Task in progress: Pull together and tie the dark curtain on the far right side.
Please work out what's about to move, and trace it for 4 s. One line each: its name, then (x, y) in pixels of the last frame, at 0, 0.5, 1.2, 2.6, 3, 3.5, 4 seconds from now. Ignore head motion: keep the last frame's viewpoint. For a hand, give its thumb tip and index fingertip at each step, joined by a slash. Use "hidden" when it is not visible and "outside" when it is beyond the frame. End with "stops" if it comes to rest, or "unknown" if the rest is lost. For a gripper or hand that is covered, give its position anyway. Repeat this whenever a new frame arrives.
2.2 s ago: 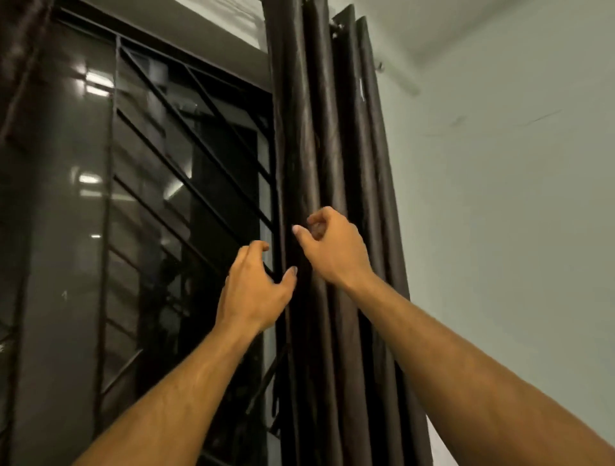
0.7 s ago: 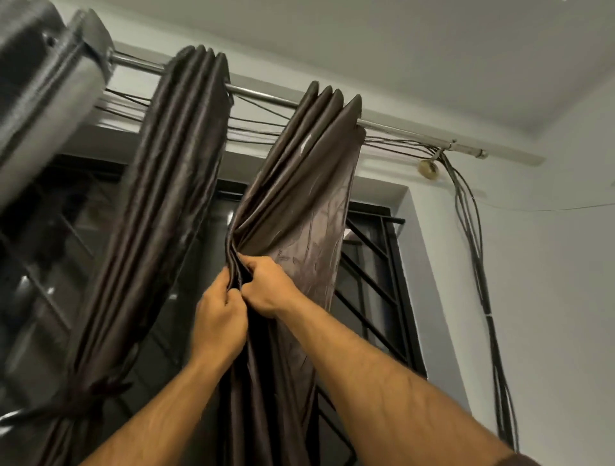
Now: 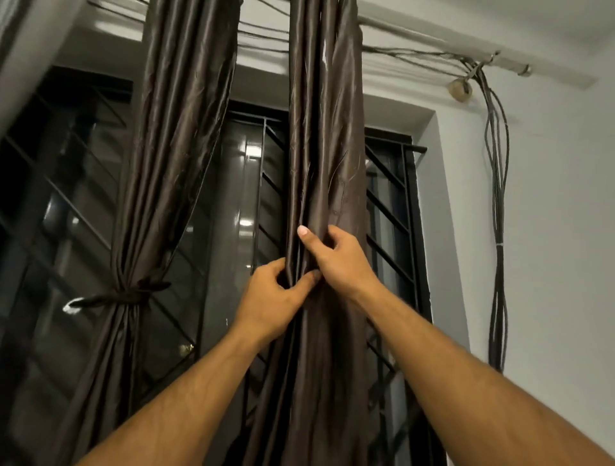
dark brown curtain: (327, 269) (331, 315) (336, 327) (326, 326) (350, 346) (354, 365) (345, 380)
left hand: (316, 271)/(315, 267) (293, 324)/(300, 302) (288, 349)/(298, 318) (359, 369)/(356, 336) (295, 351)/(283, 340) (328, 447)/(312, 436) (313, 454)/(311, 450)
right hand: (300, 228)/(301, 235) (309, 298)/(325, 300) (347, 313)/(380, 286) (308, 308)/(307, 317) (361, 322)/(351, 320) (365, 342)/(359, 322) (354, 387)/(353, 356)

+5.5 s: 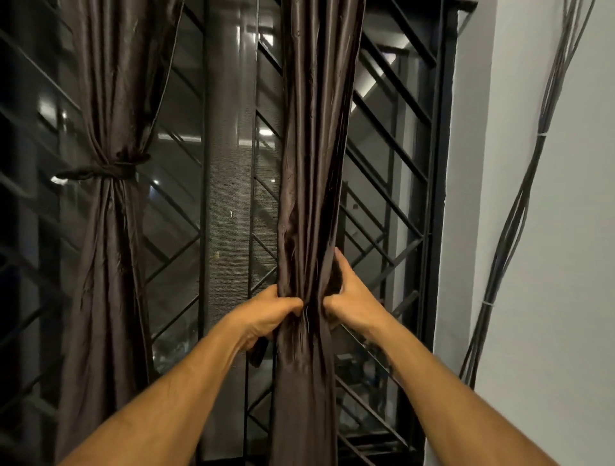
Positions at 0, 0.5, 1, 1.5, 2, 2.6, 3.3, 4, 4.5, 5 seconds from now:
dark brown curtain: (307, 269) (316, 275) (313, 289) (331, 294) (327, 295) (312, 284) (302, 291) (328, 305) (356, 325) (340, 385)
dark fabric curtain tie: (259, 348) (350, 294) (325, 342) (347, 354) (349, 345) (304, 342) (241, 339) (336, 388) (428, 412) outside
left hand: (296, 314)/(304, 302) (309, 305)/(312, 294) (313, 306)/(302, 315) (320, 314)/(320, 314) (307, 335)/(312, 322) (308, 307)/(303, 324) (294, 329)/(300, 329) (327, 346)/(322, 363) (317, 345)/(309, 353) (331, 393)/(308, 368)
right hand: (314, 305)/(320, 252) (341, 307)/(344, 305) (318, 314)/(304, 328) (318, 320)/(331, 321) (328, 321)/(329, 319) (310, 334)/(310, 340) (300, 328)/(305, 318) (337, 333)/(346, 347) (364, 317)/(365, 332) (331, 359)/(346, 365)

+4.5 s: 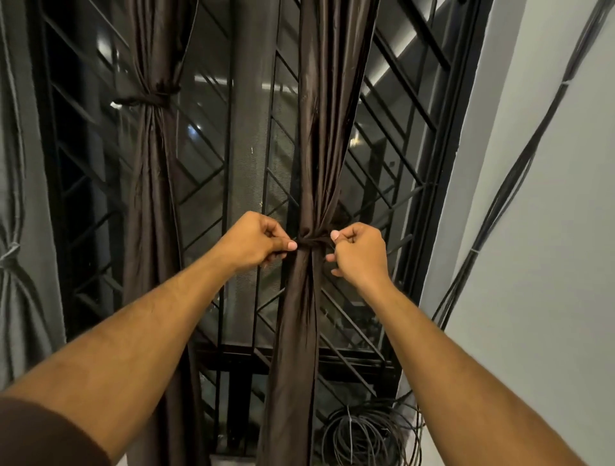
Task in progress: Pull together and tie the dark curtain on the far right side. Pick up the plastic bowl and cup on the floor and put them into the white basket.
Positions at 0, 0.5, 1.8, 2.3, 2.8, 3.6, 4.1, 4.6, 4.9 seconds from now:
dark brown curtain: (313, 221) (299, 262) hidden outside stops
dark fabric curtain tie: (313, 239) (302, 248) hidden hidden hidden hidden hidden hidden hidden
clear glass cup: hidden hidden hidden (159, 454) (168, 462) outside outside hidden hidden
left hand: (296, 246)/(289, 250) (303, 281)/(291, 264) (102, 434)/(105, 417) outside/(134, 460) (160, 465)/outside outside outside unknown
right hand: (338, 232)/(335, 242) (305, 256)/(316, 262) (105, 424)/(110, 420) (154, 462)/(171, 454) outside outside outside unknown

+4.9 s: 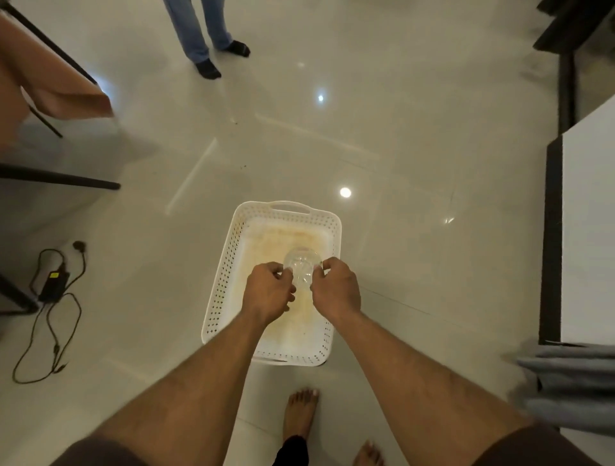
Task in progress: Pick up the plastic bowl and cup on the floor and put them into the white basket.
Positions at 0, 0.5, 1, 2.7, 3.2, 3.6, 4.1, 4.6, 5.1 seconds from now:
clear glass cup: (302, 266) (303, 282) hidden hidden hidden (307, 281) stops
clear glass cup: hidden hidden hidden hidden (598, 442) (454, 278) (277, 232) (264, 261) (264, 263)
left hand: (286, 268)/(290, 275) (291, 284)/(294, 289) (361, 260)/(349, 259) unknown
right hand: (318, 263)/(317, 267) (320, 281)/(318, 286) (377, 272)/(376, 280) unknown

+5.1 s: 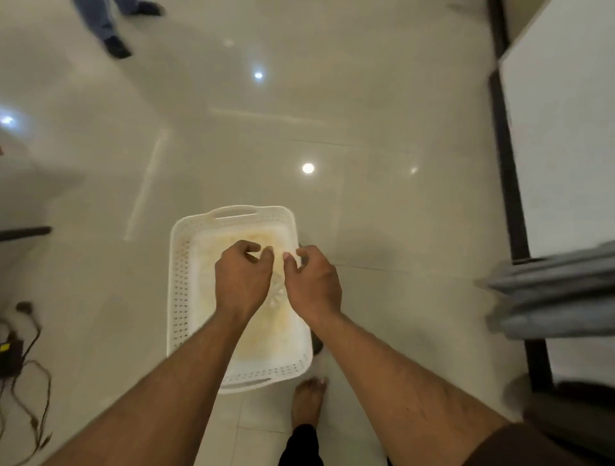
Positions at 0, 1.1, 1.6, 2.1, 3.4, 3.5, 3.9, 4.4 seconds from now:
pale lilac plastic bowl: outside outside outside outside (222, 339) (224, 344) (227, 341) (222, 346)
left hand: (266, 245)/(259, 247) outside outside outside (209, 358)/(199, 334) (208, 364)/(201, 339) (212, 367)/(207, 341) (215, 365)/(204, 338)
right hand: (287, 249)/(296, 250) outside outside outside (248, 340)/(255, 330) (249, 345)/(257, 333) (254, 343)/(259, 328) (255, 344)/(272, 322)

